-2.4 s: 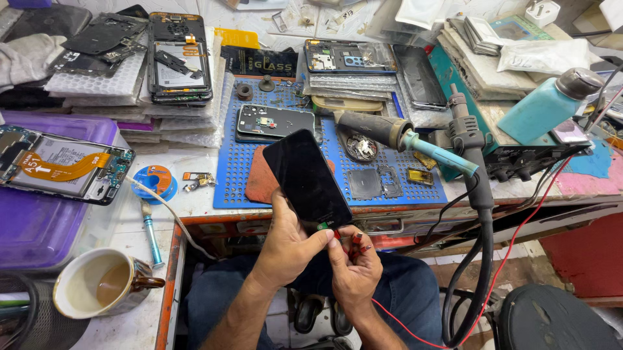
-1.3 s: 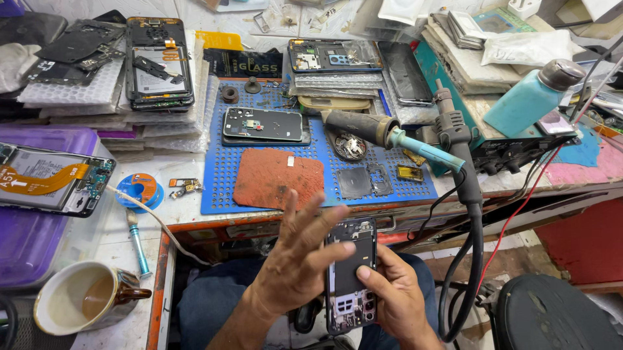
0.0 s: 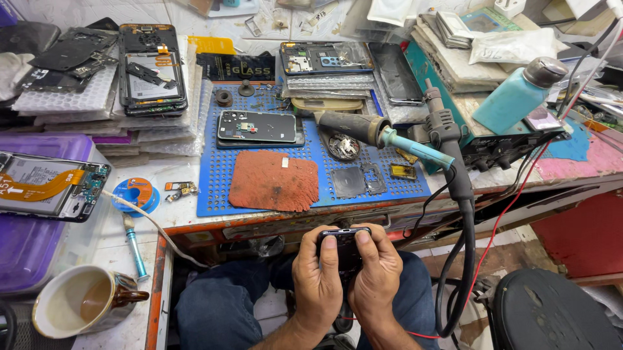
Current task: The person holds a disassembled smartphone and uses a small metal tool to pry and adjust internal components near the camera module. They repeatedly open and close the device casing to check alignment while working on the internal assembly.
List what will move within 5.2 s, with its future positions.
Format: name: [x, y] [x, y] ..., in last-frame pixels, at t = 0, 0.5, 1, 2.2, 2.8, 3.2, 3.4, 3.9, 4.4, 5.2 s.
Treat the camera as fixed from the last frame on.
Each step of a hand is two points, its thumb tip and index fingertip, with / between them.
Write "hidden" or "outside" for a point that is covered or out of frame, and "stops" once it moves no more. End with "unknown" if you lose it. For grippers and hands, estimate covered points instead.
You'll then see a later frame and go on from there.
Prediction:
black smartphone with back cover removed: [344, 253] [351, 258] [349, 261] [363, 266] [358, 266] [361, 267] [361, 267] [359, 267] [349, 256] [269, 203]
left hand: [331, 240]/[335, 232] [338, 237]/[338, 213] [335, 234]/[338, 217] [341, 248]/[352, 219] [339, 249]/[345, 223] [343, 252]/[349, 228] [341, 252]/[347, 229] [337, 248]/[344, 225] [353, 268]/[330, 206] [230, 199]/[250, 170]
right hand: [363, 235]/[357, 231] [370, 224]/[364, 211] [368, 227]/[362, 216] [384, 226]/[374, 215] [379, 233]/[374, 220] [381, 236]/[377, 222] [380, 238]/[377, 223] [377, 237]/[372, 223] [380, 221]/[371, 213] [285, 250]/[292, 219]

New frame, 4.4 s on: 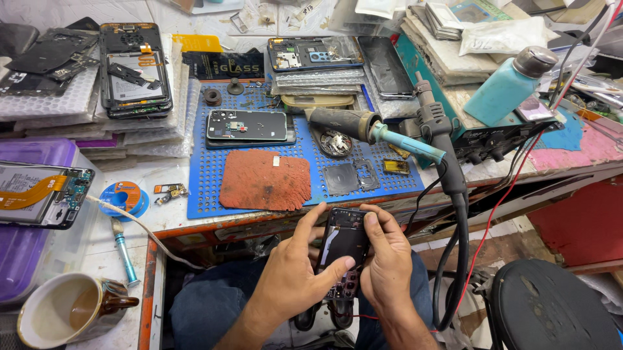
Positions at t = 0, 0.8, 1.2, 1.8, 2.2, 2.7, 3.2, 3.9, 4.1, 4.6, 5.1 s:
black smartphone with back cover removed: [343, 253] [259, 202] [244, 209] [226, 208] [219, 202] [201, 198] [207, 207] [204, 215] stops
metal tweezers: hidden hidden hidden hidden hidden hidden [321, 238] [325, 230] [343, 228] [327, 241] [318, 257]
left hand: [346, 265]/[322, 203] [218, 199]/[240, 169] [184, 198]/[262, 181] [181, 211]/[238, 176] [201, 201]/[219, 170] [184, 211]/[202, 172] [195, 234]/[201, 177] [194, 252]/[204, 178] [196, 253]/[206, 179] [200, 256]/[205, 182] [206, 252]/[206, 181]
right hand: [373, 217]/[364, 209] [276, 249]/[284, 217] [286, 270]/[289, 232] [308, 250]/[315, 224] [111, 349]/[82, 335] outside [332, 219]/[322, 213] [332, 233]/[324, 214] [342, 232]/[346, 213] [293, 246]/[319, 226] [281, 250]/[305, 238]

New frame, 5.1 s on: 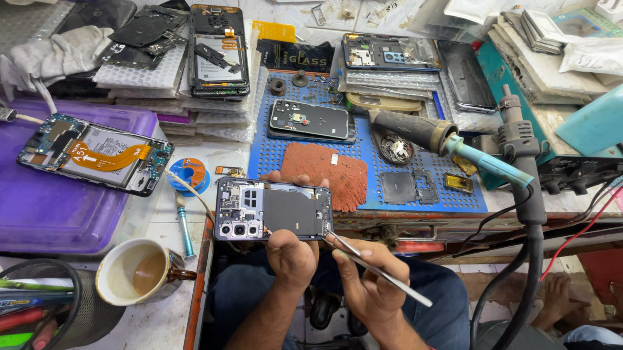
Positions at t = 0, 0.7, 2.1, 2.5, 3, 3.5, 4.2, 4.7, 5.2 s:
black smartphone with back cover removed: [274, 211] [276, 211] [308, 197] [301, 192] [301, 186] [301, 181] stops
metal tweezers: [378, 270] [344, 288] [401, 232] [367, 219] [376, 221] [340, 146] [371, 232] [355, 227] [373, 218]
tiny silver metal plate: [335, 159] [335, 159] [335, 159] [335, 159] [335, 159] [338, 177] [343, 205] [338, 204] hidden
left hand: [275, 247]/[275, 175] [270, 239]/[288, 195] [286, 194]/[291, 157] [310, 193]/[262, 163] [315, 204]/[277, 186] [318, 237]/[319, 194] [310, 212]/[318, 192] [312, 215]/[319, 195] [311, 218]/[318, 197]
right hand: [338, 255]/[368, 248] [327, 265]/[335, 274] [379, 245]/[386, 220] [339, 223]/[328, 218] [347, 216]/[344, 219] [333, 164]/[336, 152] [352, 207]/[358, 202] [347, 207]/[349, 201] [346, 205]/[343, 194]

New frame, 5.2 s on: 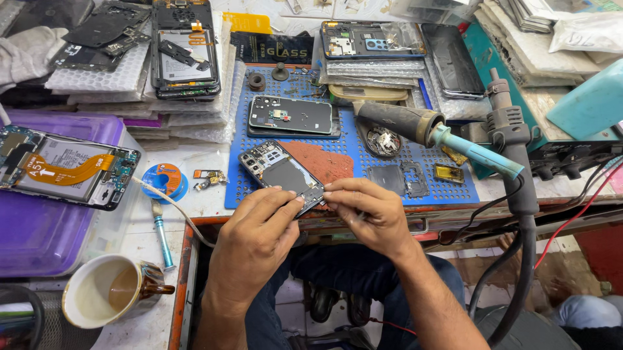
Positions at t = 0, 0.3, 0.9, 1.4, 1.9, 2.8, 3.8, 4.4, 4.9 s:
black smartphone with back cover removed: [282, 179] [283, 180] [275, 178] [275, 179] [273, 179] stops
metal tweezers: [358, 216] [357, 205] [341, 205] [328, 195] [330, 195] [327, 217] [313, 141] [322, 171] [314, 174]
left hand: [293, 221]/[299, 199] [291, 222]/[297, 200] [295, 224]/[298, 203] [305, 222]/[282, 184] [302, 222]/[283, 184] [297, 222]/[276, 177] [294, 206]/[281, 182] [278, 193]/[274, 177] [283, 197]/[278, 181]
right hand: [330, 204]/[326, 193] [326, 203]/[325, 185] [328, 203]/[324, 180] [330, 202]/[315, 180] [327, 192]/[313, 179] [331, 197]/[299, 189] [309, 163]/[303, 163] [314, 192]/[305, 177] [318, 200]/[314, 184]

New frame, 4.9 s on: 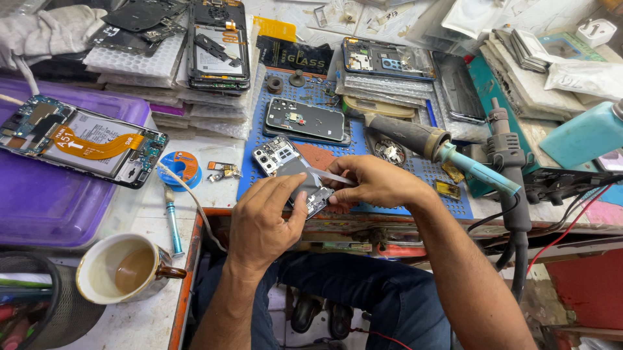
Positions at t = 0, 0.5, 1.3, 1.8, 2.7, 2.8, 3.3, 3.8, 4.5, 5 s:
metal tweezers: [331, 176] [321, 165] [324, 168] outside hidden hidden hidden hidden hidden hidden
small blue screwdriver: [173, 224] [173, 224] [173, 224] [173, 227] [171, 235] [173, 222] [378, 153] [367, 160] [356, 182] [350, 189]
left hand: [303, 194]/[302, 177] [304, 209]/[310, 183] [310, 207]/[305, 190] [306, 207]/[301, 188] [317, 203]/[289, 160] [318, 204]/[289, 162] [322, 235]/[315, 172] [323, 203]/[317, 182] [324, 200]/[318, 197] [326, 201]/[318, 200]
right hand: [333, 202]/[329, 186] [317, 180]/[319, 182] [325, 173]/[315, 160] outside [178, 234]/[162, 229] [200, 213]/[181, 201] [380, 154]/[405, 131] [377, 158]/[400, 135] [354, 191]/[385, 171] [345, 196]/[373, 179]

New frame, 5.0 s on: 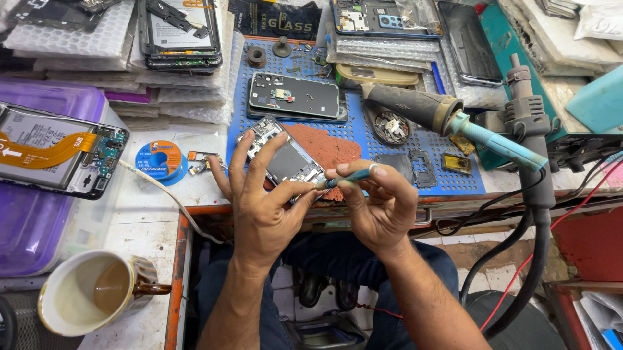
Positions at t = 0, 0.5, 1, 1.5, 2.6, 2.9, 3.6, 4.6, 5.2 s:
small blue screwdriver: [349, 178] [341, 165] [334, 177] [333, 171] [330, 176] [331, 176] [325, 176] [363, 137] [356, 165]
left hand: [322, 192]/[313, 191] [322, 223]/[302, 161] [321, 214]/[293, 156] [321, 214]/[293, 156] [322, 212]/[293, 158] [321, 215]/[293, 158] [319, 214]/[292, 158] [318, 196]/[304, 166] [314, 193]/[305, 188]
right hand: [344, 187]/[377, 168] [336, 178]/[358, 148] [324, 187]/[347, 160] [319, 183]/[340, 152] [319, 190]/[339, 157] [317, 191]/[343, 158] [321, 193]/[334, 159] [362, 144]/[402, 112] [352, 176]/[391, 147]

